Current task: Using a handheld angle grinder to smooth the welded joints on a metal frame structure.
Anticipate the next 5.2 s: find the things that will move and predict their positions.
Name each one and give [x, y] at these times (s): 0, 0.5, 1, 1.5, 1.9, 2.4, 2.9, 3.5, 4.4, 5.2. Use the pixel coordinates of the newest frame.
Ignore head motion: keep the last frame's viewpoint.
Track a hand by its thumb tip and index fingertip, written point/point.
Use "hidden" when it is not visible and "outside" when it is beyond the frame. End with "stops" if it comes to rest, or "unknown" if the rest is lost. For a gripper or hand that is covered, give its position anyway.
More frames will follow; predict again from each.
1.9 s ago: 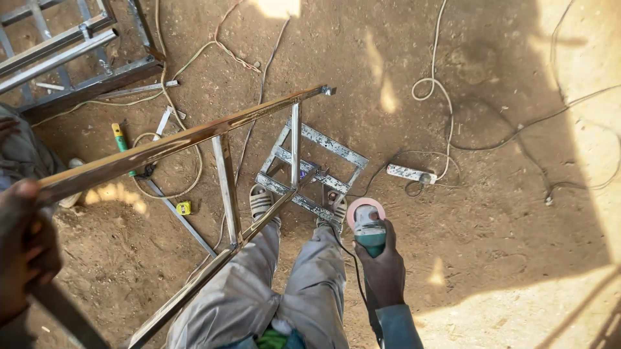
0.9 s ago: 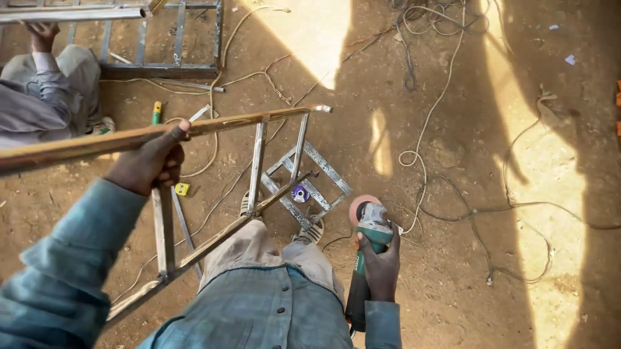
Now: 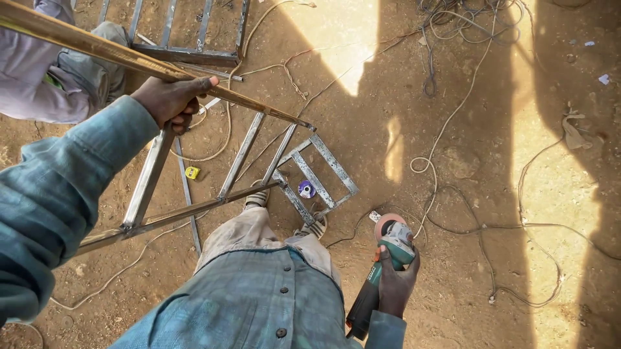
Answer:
ladder-like welded metal frame: [175, 170] [178, 154] [171, 153] [182, 140] [191, 138] [209, 140] [151, 133] [156, 226] [196, 184] [292, 152]
green angle grinder: [390, 257] [379, 244] [360, 224] [291, 212] [270, 213] [355, 209] [360, 234] [355, 235] [371, 257] [385, 314]
small paint-speckled metal stool: [313, 180] [313, 180] [313, 180] [313, 180] [300, 182] [286, 194] [279, 193] [279, 193] [283, 190] [312, 178]
left hand: [219, 79]/[207, 99] [208, 58]/[187, 43] [193, 55]/[179, 43] [195, 36]/[179, 29] [214, 70]/[203, 58] [213, 69]/[200, 60] [138, 60]/[132, 62] [140, 174]/[135, 193] [176, 105]/[156, 109] [316, 86]/[303, 74]
right hand: [385, 248]/[412, 243] [372, 233]/[400, 223] [354, 212]/[372, 193] [287, 191]/[286, 196] [266, 196]/[262, 201] [356, 189]/[351, 195] [362, 216]/[361, 221] [357, 213]/[357, 218] [381, 236]/[380, 239] [406, 301]/[400, 300]

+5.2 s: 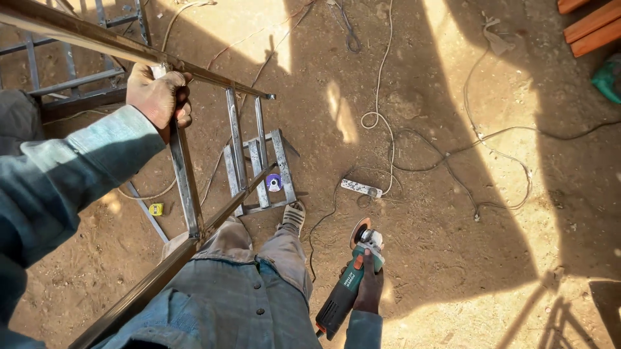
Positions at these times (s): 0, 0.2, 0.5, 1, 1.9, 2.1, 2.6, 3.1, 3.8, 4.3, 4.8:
ladder-like welded metal frame: [189, 155] [207, 152] [217, 148] [175, 153] [120, 204] [118, 205] [97, 199] [76, 209] [70, 216] [68, 210] [101, 179]
green angle grinder: [353, 271] [354, 279] [362, 286] [371, 267] [356, 234] [356, 236] [319, 223] [293, 219] [258, 221] [286, 208] [260, 209]
small paint-speckled metal stool: [259, 173] [273, 178] [268, 178] stops
left hand: [183, 82]/[162, 75] [200, 82]/[187, 75] [221, 84]/[208, 70] [184, 71]/[194, 77] [153, 138]/[143, 154] [155, 136]/[138, 161] [80, 122]/[67, 124] [45, 132]/[36, 132] [17, 145]/[8, 147] [40, 158]/[26, 158] [58, 119]/[45, 103]
right hand: [367, 253]/[365, 253] [368, 259]/[370, 259] [378, 269]/[375, 268] [384, 251]/[382, 249] [365, 212]/[363, 217] [362, 215]/[361, 219] [318, 202]/[324, 203] [282, 199]/[293, 195] [242, 212]/[250, 210] [272, 195]/[279, 191] [246, 197]/[252, 188]

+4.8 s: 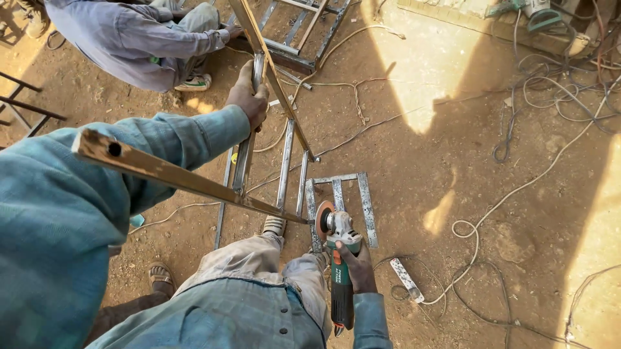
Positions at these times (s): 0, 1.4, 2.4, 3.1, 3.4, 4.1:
ladder-like welded metal frame: [250, 145] [203, 159] [201, 163] [203, 164] [206, 165] [215, 154]
green angle grinder: [340, 260] [285, 248] [306, 250] [303, 256] [308, 253] [322, 262]
left hand: [262, 86]/[262, 67] [199, 96]/[189, 77] [191, 102]/[193, 98] [191, 105]/[195, 95] [190, 110]/[197, 92] [204, 102]/[201, 79]
right hand: [339, 243]/[344, 233] [268, 234]/[278, 219] [295, 235]/[301, 234] [298, 235]/[293, 243] [306, 230]/[300, 242] [320, 236]/[313, 247]

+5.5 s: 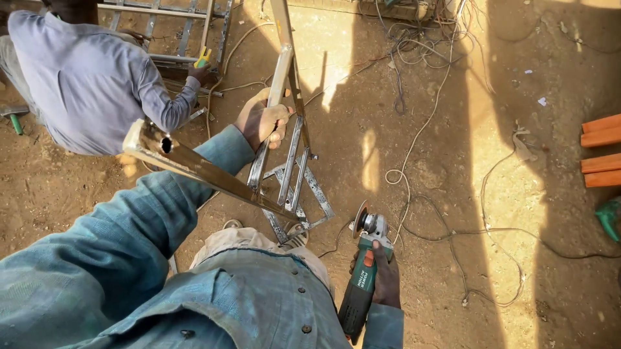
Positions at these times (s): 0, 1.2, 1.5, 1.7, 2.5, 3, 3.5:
ladder-like welded metal frame: [270, 131] [292, 112] [284, 98] [283, 92] [270, 111] [294, 104] [267, 139]
green angle grinder: [366, 267] [332, 230] [327, 212] [330, 182] [350, 248] [380, 257] [375, 257]
left hand: [281, 105]/[288, 95] [292, 76]/[281, 55] [276, 68]/[264, 47] [274, 71]/[262, 51] [269, 91]/[272, 101] [265, 76]/[282, 91] [237, 117]/[264, 129]
right hand: [375, 243]/[366, 242] [331, 210]/[327, 190] [321, 188]/[316, 162] [315, 154]/[308, 134] [346, 225]/[348, 220] [393, 237]/[383, 236] [384, 237]/[370, 234]

